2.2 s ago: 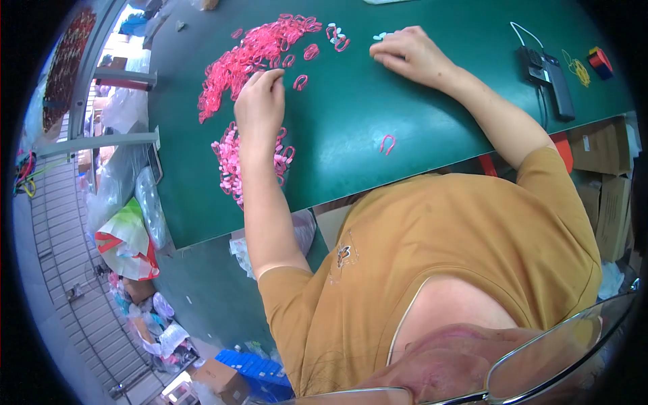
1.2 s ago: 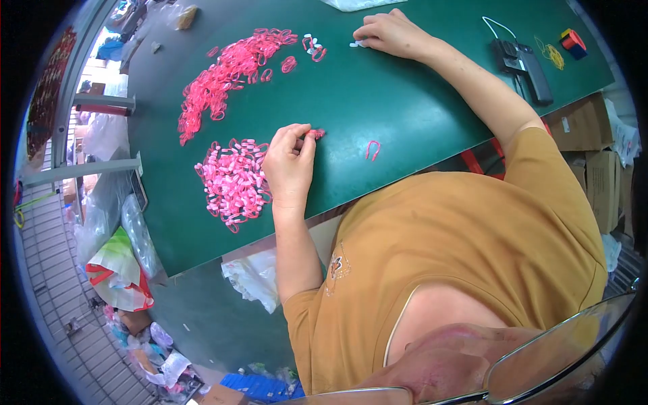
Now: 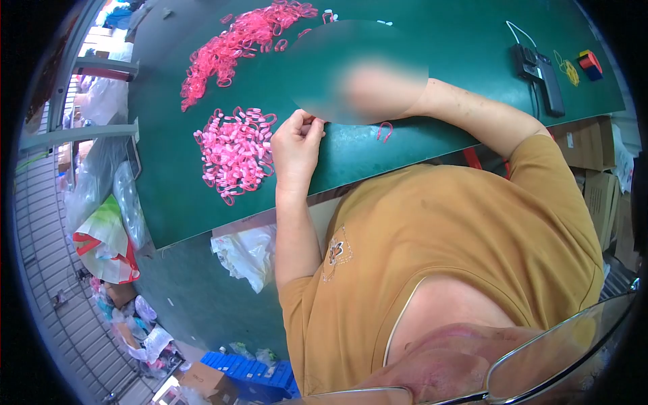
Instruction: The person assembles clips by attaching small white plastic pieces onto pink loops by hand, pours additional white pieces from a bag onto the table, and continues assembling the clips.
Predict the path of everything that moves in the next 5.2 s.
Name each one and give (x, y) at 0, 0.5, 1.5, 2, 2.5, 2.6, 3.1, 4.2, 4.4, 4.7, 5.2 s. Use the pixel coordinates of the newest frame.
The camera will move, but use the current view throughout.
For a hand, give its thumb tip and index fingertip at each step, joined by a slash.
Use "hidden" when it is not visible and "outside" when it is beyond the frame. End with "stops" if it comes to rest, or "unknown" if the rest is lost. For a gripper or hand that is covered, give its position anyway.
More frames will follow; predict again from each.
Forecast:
small white plastic piece: hidden hidden hidden hidden hidden hidden hidden hidden hidden (356, 60) (341, 86)
right hand: (355, 114)/(351, 110) (333, 104)/(334, 102) (332, 96)/(335, 94) (326, 104)/(333, 100) (328, 112)/(330, 107) (330, 110)/(328, 105) (327, 108)/(329, 106) (383, 26)/(376, 24) (378, 26)/(372, 24) (361, 59)/(355, 58) (353, 82)/(351, 78)

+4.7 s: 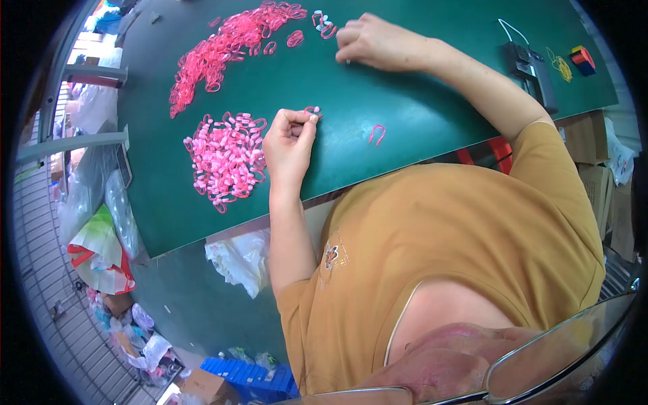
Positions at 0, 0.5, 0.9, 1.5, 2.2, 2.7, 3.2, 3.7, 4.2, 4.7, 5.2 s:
small white plastic piece: (347, 62) (332, 89) (319, 113) (320, 113) hidden hidden hidden (314, 113) (319, 117) hidden hidden
right hand: (352, 61)/(345, 59) (344, 84)/(342, 80) (320, 109)/(316, 105) (319, 113)/(318, 109) (321, 119)/(318, 113) (322, 116)/(318, 113) (323, 118)/(320, 114) (323, 115)/(320, 112) (324, 116)/(321, 113) (323, 117)/(319, 113) (324, 121)/(319, 116)

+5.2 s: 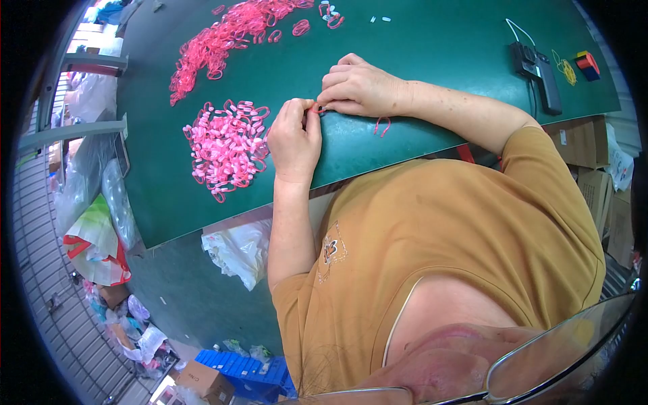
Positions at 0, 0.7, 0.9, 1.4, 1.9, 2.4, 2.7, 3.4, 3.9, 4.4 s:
pink plastic loop: (318, 107) (316, 107) (315, 108) (316, 109) (316, 109) (311, 106) (294, 108) (276, 124) (265, 135) (265, 135)
small white plastic piece: hidden hidden hidden hidden hidden hidden (300, 106) (281, 121) (268, 134) (268, 134)
left hand: (314, 107)/(310, 107) (313, 107)/(310, 108) (314, 107)/(309, 107) (315, 105)/(311, 106) (312, 108)/(309, 109) (311, 107)/(308, 107) (298, 108)/(294, 105) (278, 129)/(276, 124) (212, 123)/(211, 114) (363, 112)/(382, 104)
right hand: (329, 111)/(323, 105) (328, 112)/(323, 107) (329, 115)/(324, 110) (329, 108)/(323, 105) (328, 112)/(322, 109) (331, 109)/(318, 105) (328, 76)/(315, 74) (329, 87)/(320, 88) (333, 58)/(319, 58) outside

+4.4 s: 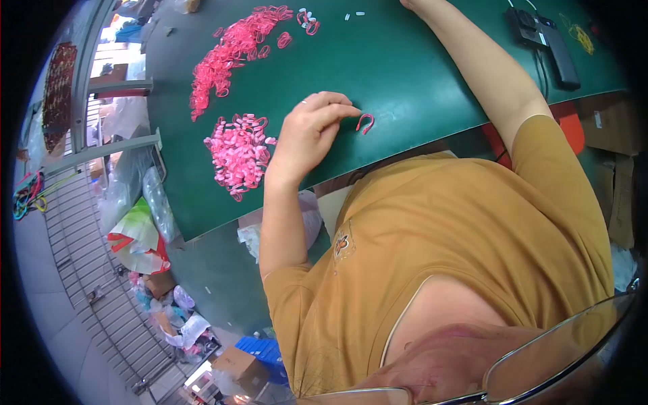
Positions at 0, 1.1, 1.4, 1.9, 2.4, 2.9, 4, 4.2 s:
pink plastic loop: (364, 124) (313, 98) (312, 98) (313, 99) (316, 102) (316, 98) (310, 96) (308, 96)
small white plastic piece: hidden (341, 59) (342, 58) (342, 59) (320, 102) (319, 97) hidden hidden
left hand: (334, 115)/(351, 105) (304, 96)/(302, 91) (305, 97)/(300, 93) (306, 98)/(299, 93) (311, 102)/(308, 99) (311, 97)/(310, 99) (301, 86)/(301, 98) (299, 85)/(300, 99)
right hand: outside (345, 60)/(342, 58) (347, 38)/(347, 36) (346, 60)/(346, 54) (327, 101)/(325, 98) (325, 94)/(325, 93) (309, 92)/(315, 89) (307, 95)/(315, 92)

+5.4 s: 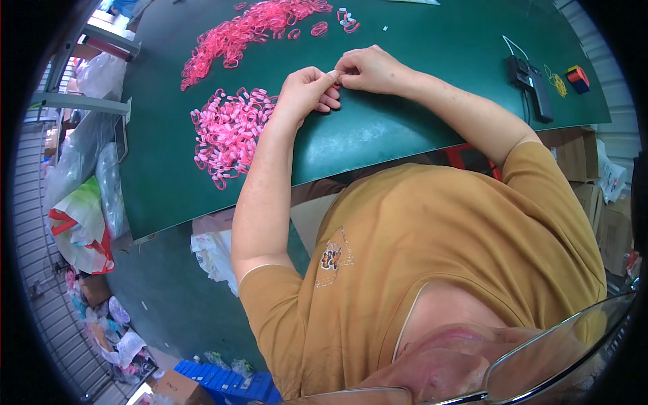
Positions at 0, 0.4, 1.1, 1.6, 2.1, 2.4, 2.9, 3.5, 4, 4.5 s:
pink plastic loop: (336, 84) (335, 83) (345, 73) (351, 66) (368, 72) (372, 71) (370, 71) (366, 69) stops
small white plastic piece: (385, 27) (385, 27) (385, 27) (385, 27) (385, 27) (385, 27) (384, 29) (385, 34) (375, 58) hidden
left hand: (336, 71)/(332, 85) (337, 71)/(331, 84) (332, 69)/(329, 85) (339, 71)/(336, 81) (362, 73)/(362, 68) (368, 70)/(371, 65) (363, 70)/(369, 66) (360, 68)/(362, 62) (359, 69)/(359, 64) (358, 70)/(357, 65)
right hand: (340, 78)/(340, 73) (340, 85)/(343, 80) (335, 81)/(339, 82) (360, 67)/(366, 65) (377, 68)/(382, 69) (377, 72)/(375, 72) (384, 24)/(386, 23) (388, 32)/(385, 30) (377, 54)/(374, 54) (370, 72)/(366, 69)

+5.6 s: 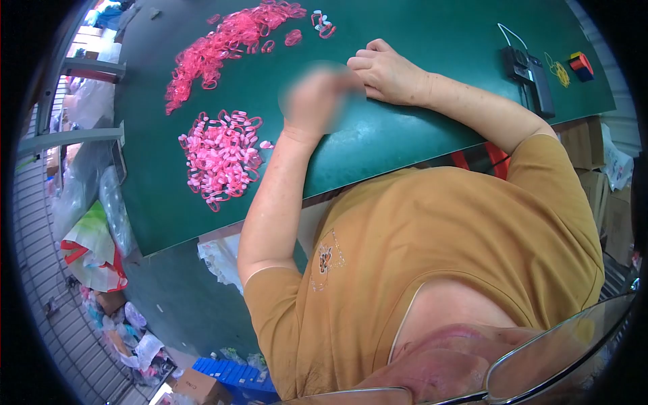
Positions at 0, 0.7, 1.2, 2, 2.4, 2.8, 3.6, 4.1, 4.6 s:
left hand: (337, 85)/(336, 83) (253, 107)/(251, 100) (443, 182)/(449, 167) (572, 177)/(567, 174) (543, 196)/(539, 186) (563, 203)/(566, 186) (488, 239)/(558, 246) (387, 253)/(496, 265) (423, 248)/(503, 243)
right hand: (355, 91)/(345, 84) (370, 53)/(360, 50) (366, 58)/(356, 55) (363, 72)/(363, 73) (362, 73)/(363, 76) (347, 64)/(355, 67) (350, 70)/(350, 74) stops

